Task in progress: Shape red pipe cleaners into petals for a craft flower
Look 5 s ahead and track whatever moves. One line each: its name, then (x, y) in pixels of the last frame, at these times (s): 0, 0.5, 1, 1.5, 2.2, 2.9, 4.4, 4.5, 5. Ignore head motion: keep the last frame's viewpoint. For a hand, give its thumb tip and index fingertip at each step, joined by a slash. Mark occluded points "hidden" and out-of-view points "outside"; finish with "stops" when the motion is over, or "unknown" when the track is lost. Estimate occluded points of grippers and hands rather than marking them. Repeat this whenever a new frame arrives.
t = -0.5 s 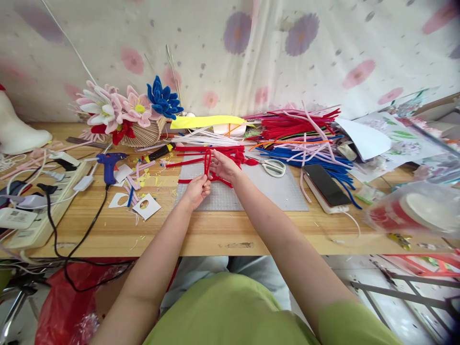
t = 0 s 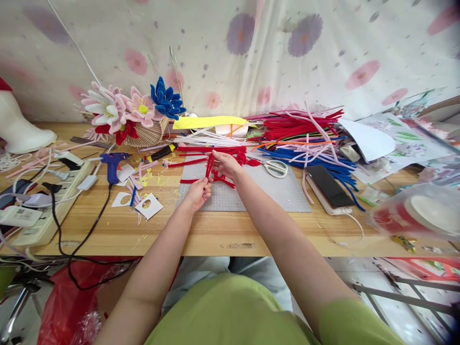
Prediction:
red pipe cleaner: (210, 165) (211, 167) (208, 176) (214, 189) stops
red pipe cleaner: hidden hidden hidden hidden (207, 149) (210, 135) (213, 156) (213, 157) (214, 161)
left hand: (210, 177)/(211, 181) (211, 177)/(211, 183) (202, 183)/(201, 186) (191, 161)/(191, 160) (192, 150)/(195, 152) (191, 150)/(193, 148) unknown
right hand: (211, 150)/(208, 154) (210, 152)/(211, 155) (215, 166)/(215, 168) (220, 179)/(221, 179) (219, 154)/(215, 149) (223, 131)/(221, 132) (220, 147)/(216, 146) (219, 148)/(214, 149) (220, 145)/(211, 152)

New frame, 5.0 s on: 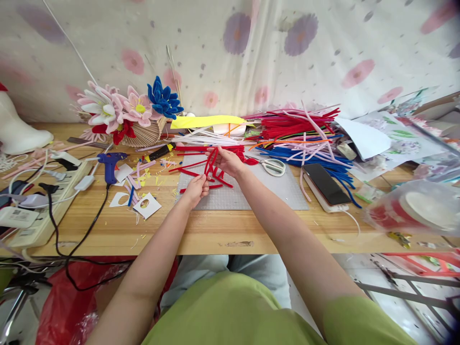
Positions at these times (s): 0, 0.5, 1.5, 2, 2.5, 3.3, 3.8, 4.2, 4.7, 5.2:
red pipe cleaner: (211, 160) (211, 163) (208, 176) (202, 185) stops
red pipe cleaner: (191, 165) (191, 165) (191, 165) (201, 162) (207, 152) (211, 146) (209, 148) (208, 157) (207, 161) (208, 167)
left hand: (209, 173)/(209, 179) (208, 176)/(209, 181) (201, 185)/(198, 190) (187, 165)/(188, 164) (190, 152)/(193, 152) (209, 169)/(214, 167) (211, 169)/(213, 169) (212, 165)/(213, 172) (212, 170)/(214, 176) (208, 177)/(212, 181)
right hand: (218, 144)/(208, 152) (217, 148)/(214, 152) (218, 168)/(220, 168) (222, 170)/(222, 169) (223, 147)/(221, 148) (213, 149)/(218, 154) (211, 150)/(216, 154) (212, 149)/(214, 155) (209, 151)/(207, 154) (211, 158)/(210, 157)

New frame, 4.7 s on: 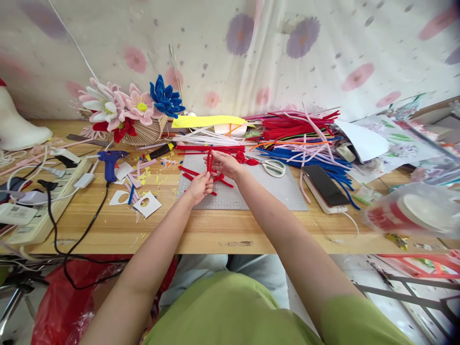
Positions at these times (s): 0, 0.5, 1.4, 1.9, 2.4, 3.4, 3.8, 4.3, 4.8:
red pipe cleaner: (209, 160) (210, 166) (210, 167) (202, 182) (202, 182) (202, 182) hidden hidden hidden
red pipe cleaner: hidden hidden hidden (207, 152) (207, 151) (209, 134) (208, 140) (208, 140) (210, 159)
left hand: (213, 170)/(215, 175) (208, 177)/(213, 181) (207, 177)/(211, 181) (197, 162)/(197, 159) (188, 154)/(192, 151) (204, 155)/(207, 159) (210, 161)/(212, 163) (208, 161)/(209, 164) (212, 168)/(215, 175)
right hand: (211, 151)/(209, 154) (212, 157)/(211, 157) (212, 154)/(212, 156) (223, 167)/(224, 169) (226, 162)/(225, 164) (214, 144)/(216, 148) (211, 149)/(213, 152) (207, 151)/(212, 155) (215, 150)/(210, 149)

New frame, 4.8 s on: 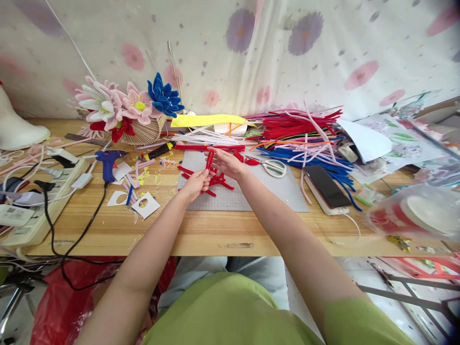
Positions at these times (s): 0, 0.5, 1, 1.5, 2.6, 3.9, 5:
red pipe cleaner: (209, 159) (209, 163) (210, 164) (205, 163) (203, 181) stops
red pipe cleaner: hidden hidden hidden (206, 149) (213, 148) (217, 151) (215, 129)
left hand: (211, 168)/(214, 175) (208, 173)/(212, 179) (207, 173)/(211, 179) (201, 169)/(199, 173) (201, 152)/(201, 146) (206, 155)/(206, 156) (205, 151)/(211, 155)
right hand: (214, 150)/(209, 149) (211, 152)/(208, 155) (213, 152)/(210, 153) (213, 151)/(211, 155) (230, 153)/(228, 154) (229, 155)/(227, 157) (223, 134)/(213, 137)

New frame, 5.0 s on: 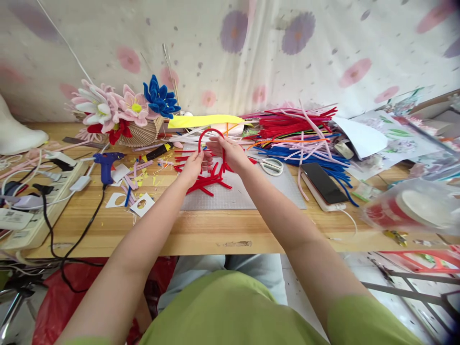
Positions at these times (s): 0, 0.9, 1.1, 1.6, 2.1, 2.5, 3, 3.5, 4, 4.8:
red pipe cleaner: (211, 129) (201, 145) (201, 146) (194, 147) (200, 159) (198, 163) (201, 164) (202, 167) (189, 167) (191, 170)
left hand: (202, 151)/(208, 156) (209, 167)/(211, 167) (210, 166)/(210, 167) (203, 163)/(203, 169) (201, 173)/(201, 178) (200, 174)/(200, 180) (203, 174)/(204, 179) (202, 171)/(205, 178) (195, 173)/(192, 172) (195, 174)/(193, 174)
right hand: (218, 134)/(209, 137) (204, 153)/(198, 150) (204, 154)/(198, 151) (197, 154)/(190, 155) (203, 150)/(196, 153) (200, 154)/(199, 155) (202, 152)/(203, 151) (200, 153)/(203, 155) (264, 163)/(262, 162) unknown

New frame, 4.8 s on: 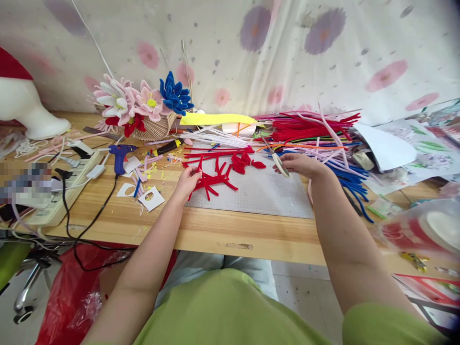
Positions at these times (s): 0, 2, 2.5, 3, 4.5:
red pipe cleaner: (199, 168) hidden hidden (208, 162) hidden
white-handled scissors: hidden (223, 163) (224, 163) (234, 164) (227, 176)

